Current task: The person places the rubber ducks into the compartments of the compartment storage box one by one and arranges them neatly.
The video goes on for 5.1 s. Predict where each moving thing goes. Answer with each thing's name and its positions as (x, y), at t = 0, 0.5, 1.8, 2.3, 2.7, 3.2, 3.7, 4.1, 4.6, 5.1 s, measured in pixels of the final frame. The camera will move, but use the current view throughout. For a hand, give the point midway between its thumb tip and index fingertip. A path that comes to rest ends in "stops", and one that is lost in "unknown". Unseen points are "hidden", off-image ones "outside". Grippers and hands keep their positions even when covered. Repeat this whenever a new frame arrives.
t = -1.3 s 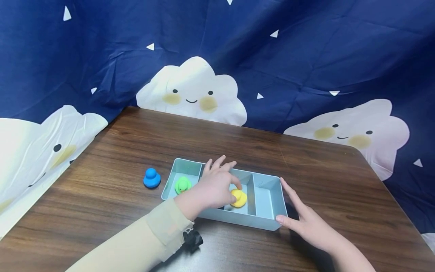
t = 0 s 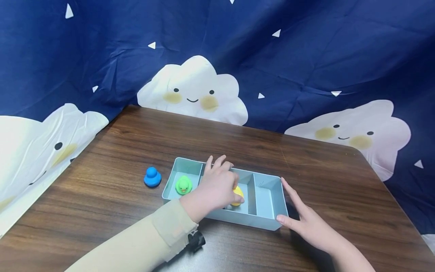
blue rubber duck: (155, 176) (153, 176) (153, 172) (154, 176) (153, 172) (157, 165) (164, 162) (172, 163) (185, 165) (195, 166)
left hand: (243, 197) (218, 153) (158, 172) (158, 171) (157, 166) (160, 160) (167, 157) (175, 159) (188, 159) (198, 161)

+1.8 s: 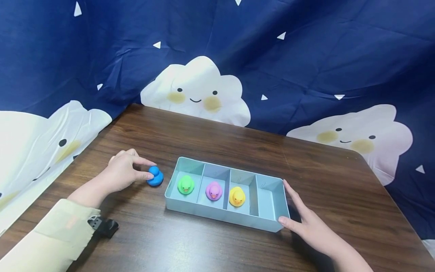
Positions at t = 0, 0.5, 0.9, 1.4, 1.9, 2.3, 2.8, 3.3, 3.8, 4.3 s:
blue rubber duck: (155, 171) (156, 175) (156, 171) (159, 164) (167, 161) (175, 163) (187, 165) (197, 166) (204, 169) (210, 171)
left hand: (160, 171) (161, 170) (160, 165) (164, 159) (171, 156) (179, 159) (192, 159) (202, 161) (209, 163) (215, 166)

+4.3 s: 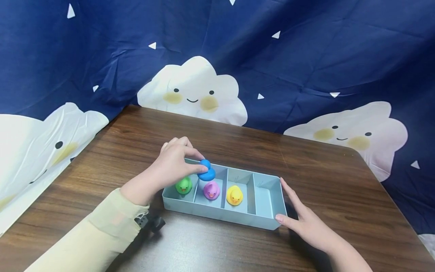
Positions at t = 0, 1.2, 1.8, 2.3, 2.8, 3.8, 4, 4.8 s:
blue rubber duck: (207, 171) (227, 178) (239, 182) (253, 190) (268, 200) (266, 202) stops
left hand: (211, 165) (232, 173) (245, 178) (260, 186) (274, 195) (275, 198) (275, 197) (270, 198)

